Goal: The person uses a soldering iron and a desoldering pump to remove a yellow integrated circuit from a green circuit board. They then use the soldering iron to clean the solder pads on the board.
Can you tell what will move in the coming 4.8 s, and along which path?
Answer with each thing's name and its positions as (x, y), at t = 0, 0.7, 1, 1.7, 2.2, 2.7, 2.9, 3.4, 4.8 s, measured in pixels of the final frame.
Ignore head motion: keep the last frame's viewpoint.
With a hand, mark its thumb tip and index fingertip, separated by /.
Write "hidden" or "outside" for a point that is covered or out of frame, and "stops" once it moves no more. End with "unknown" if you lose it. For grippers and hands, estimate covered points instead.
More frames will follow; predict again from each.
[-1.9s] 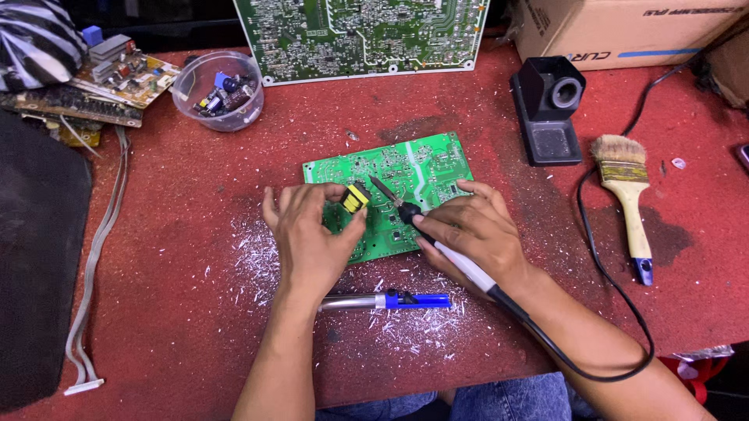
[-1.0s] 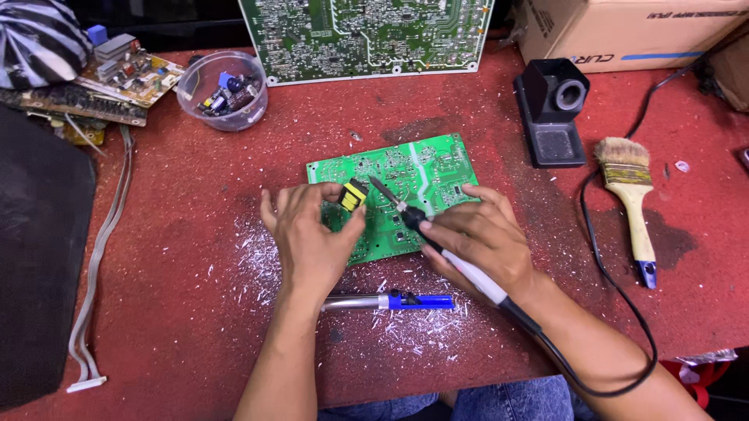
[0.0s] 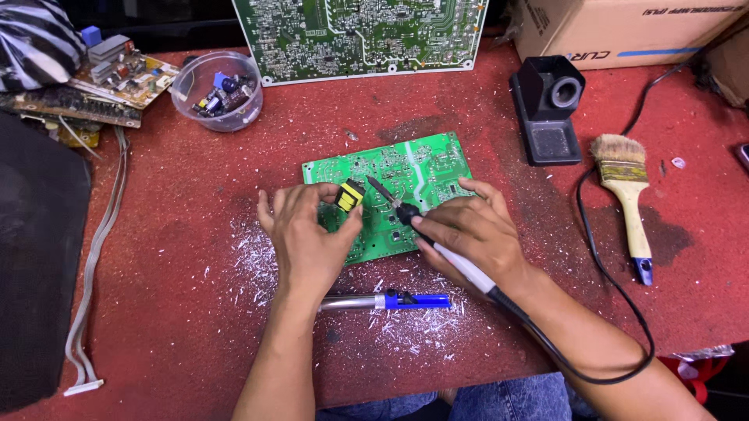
yellow and black transformer component: (349, 195) (353, 197) (348, 196) (350, 211) (353, 206) (352, 190) (355, 192) (354, 191) (348, 191)
white and black soldering iron: (449, 254) (451, 251) (451, 256) (466, 235) (466, 240) (455, 261) (448, 255) (448, 256) (453, 259)
left hand: (359, 213)/(335, 193) (363, 213)/(339, 194) (360, 211)/(333, 193) (323, 207)/(328, 184) (347, 226)/(350, 196) (357, 208)/(342, 181) stops
right hand: (417, 238)/(413, 226) (417, 238)/(416, 225) (417, 241)/(415, 229) (438, 219)/(435, 202) (435, 225)/(432, 209) (421, 245)/(419, 230) (416, 237)/(414, 223) (417, 240)/(415, 225) (420, 244)/(418, 227)

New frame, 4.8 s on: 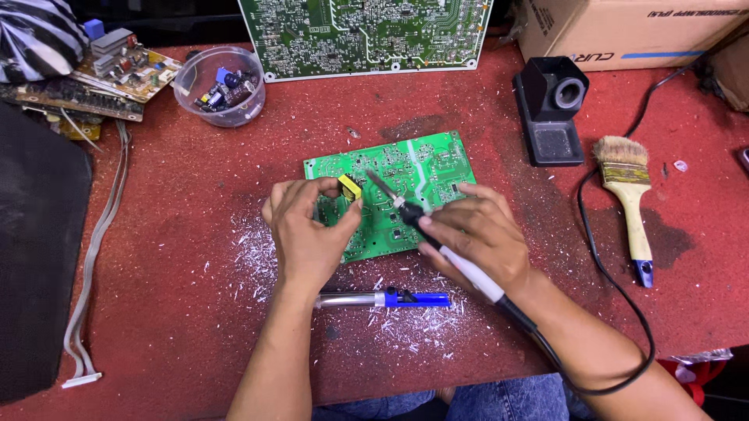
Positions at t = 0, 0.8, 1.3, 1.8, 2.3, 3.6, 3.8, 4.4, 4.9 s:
yellow and black transformer component: (350, 188) (357, 191) (356, 190) (351, 190) (352, 212) (355, 196) (355, 194) (352, 192) (358, 194)
white and black soldering iron: (454, 257) (450, 253) (449, 253) (458, 244) (465, 239) (454, 251) (449, 259) stops
right hand: (422, 242)/(420, 225) (421, 236)/(418, 222) (418, 236)/(416, 224) (428, 227)/(426, 213) (436, 224)/(435, 206) (421, 235)/(419, 220) (418, 243)/(415, 231) (414, 243)/(414, 232) (417, 239)/(415, 226)

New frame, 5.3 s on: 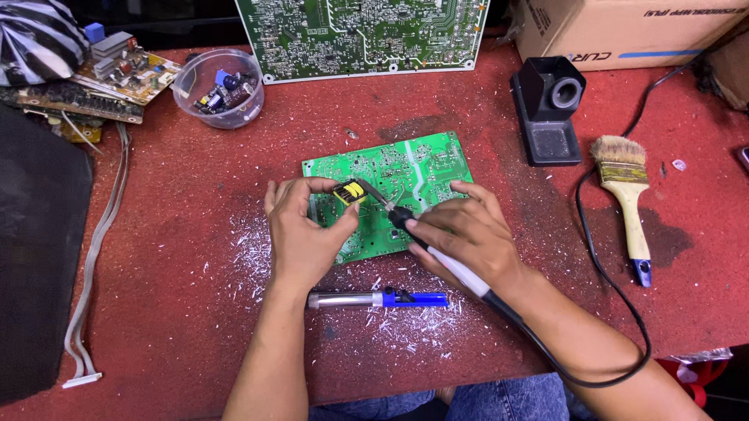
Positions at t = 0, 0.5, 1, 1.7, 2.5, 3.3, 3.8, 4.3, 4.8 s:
yellow and black transformer component: (350, 192) (348, 192) (287, 169) (257, 138) stops
white and black soldering iron: (441, 257) (446, 257) (499, 202) (557, 165) (541, 154) (575, 135) (582, 129) stops
small bright green circuit board: (391, 194) (391, 194) (391, 194) (391, 194) (391, 194) (398, 163) (392, 152) (393, 151) (402, 171)
left hand: (354, 209)/(331, 188) (354, 208)/(331, 189) (295, 181)/(275, 163) (295, 177)/(274, 163) (316, 207)/(302, 202) (312, 196)/(291, 167) (307, 183)/(292, 167) (307, 183)/(293, 169) (328, 223)/(308, 197)
right hand: (413, 243)/(410, 230) (413, 243)/(411, 228) (464, 186)/(471, 165) (530, 142)/(526, 129) (525, 136)/(496, 139) (606, 119)/(561, 111) (616, 117)/(571, 134) (594, 121)/(572, 127) (592, 122)/(572, 118)

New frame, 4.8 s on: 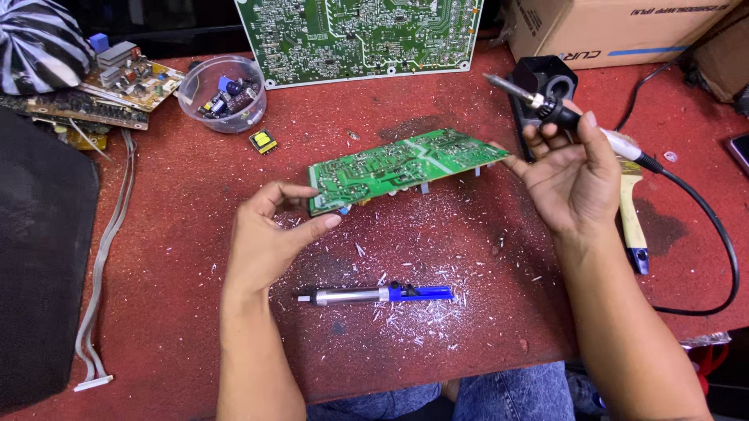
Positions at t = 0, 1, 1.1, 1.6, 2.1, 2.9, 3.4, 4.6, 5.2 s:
white and black soldering iron: (576, 122) (571, 129) (576, 131) (514, 160) (485, 170) (486, 172) (499, 150) (485, 182) (486, 183)
blue and silver desoldering pump: (378, 294) (378, 294) (378, 294) (378, 294) (384, 292) (292, 163) (282, 159) (316, 169) (315, 174)
left hand: (336, 220)/(316, 195) (367, 256)/(346, 216) (366, 259)/(346, 217) (368, 250)/(340, 218) (383, 308)/(381, 285) (273, 147)/(297, 141) (261, 155)/(286, 135) (307, 164)/(329, 157) (287, 171)/(327, 164)
right hand: (587, 116)/(568, 113) (558, 123)/(542, 110) (555, 124)/(546, 112) (478, 168)/(475, 169) (450, 173)/(448, 178) (454, 176)/(452, 180) (468, 153)/(465, 162) (450, 185)/(450, 194) (449, 185)/(451, 194)

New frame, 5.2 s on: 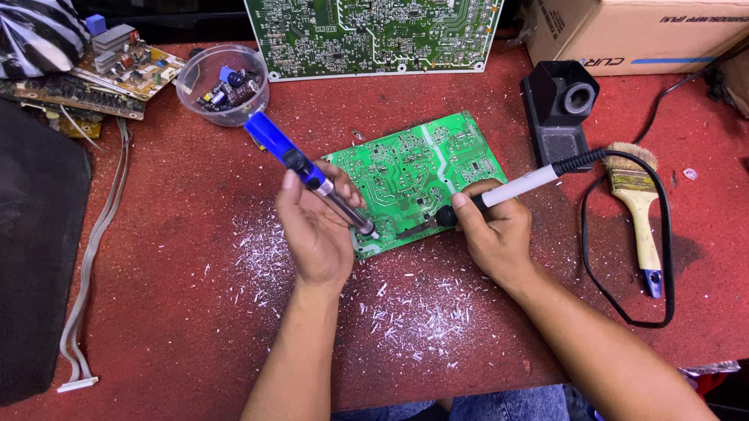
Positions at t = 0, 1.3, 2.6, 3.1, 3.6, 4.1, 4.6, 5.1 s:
white and black soldering iron: (496, 195) (489, 215) (486, 230) (486, 231) (488, 228) (488, 227) (489, 214) (506, 197)
blue and silver desoldering pump: (316, 179) (326, 181) (320, 184) (320, 185) (315, 186) (321, 192) (326, 194) (432, 228)
left hand: (286, 176)/(329, 169) (330, 174)/(348, 179) (324, 179)/(344, 183) (325, 180)/(342, 183) (321, 185)/(336, 177) (323, 194)/(332, 169) (329, 198)/(343, 177) (436, 239)/(442, 215)
right hand: (457, 195)/(458, 205) (436, 220)/(445, 214) (432, 237)/(432, 228) (432, 247)/(431, 230) (434, 243)/(431, 230) (437, 241)/(432, 230) (437, 226)/(435, 215) (452, 200)/(456, 189)

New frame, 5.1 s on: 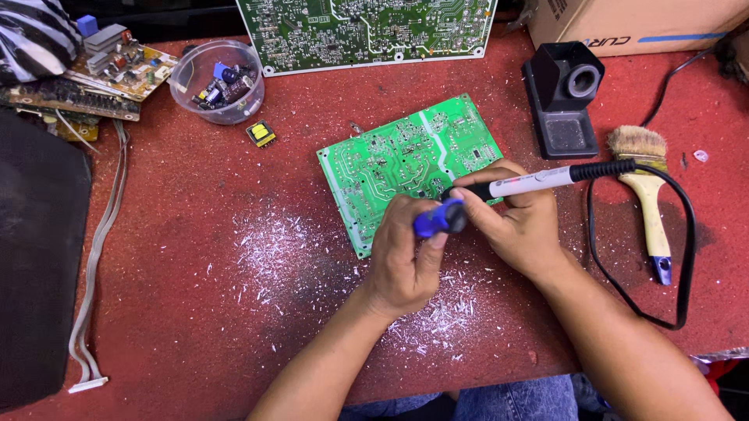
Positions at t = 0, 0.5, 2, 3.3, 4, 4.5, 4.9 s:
white and black soldering iron: (508, 187) (504, 188) (497, 196) (493, 202) (488, 223) (487, 229) (486, 235)
blue and silver desoldering pump: (431, 222) (287, 206) (262, 200) (304, 198) stops
left hand: (436, 234)/(442, 209) (222, 185)/(301, 219) (247, 177)/(255, 163) (284, 185)/(320, 181) (288, 184)/(322, 181) (285, 186)/(321, 183) (303, 186)/(325, 184)
right hand: (452, 192)/(456, 181) (451, 196)/(452, 187) (444, 207)/(445, 198) (442, 208)/(442, 207) (435, 229)/(430, 224) (434, 235)/(430, 229) (432, 239)/(429, 236)

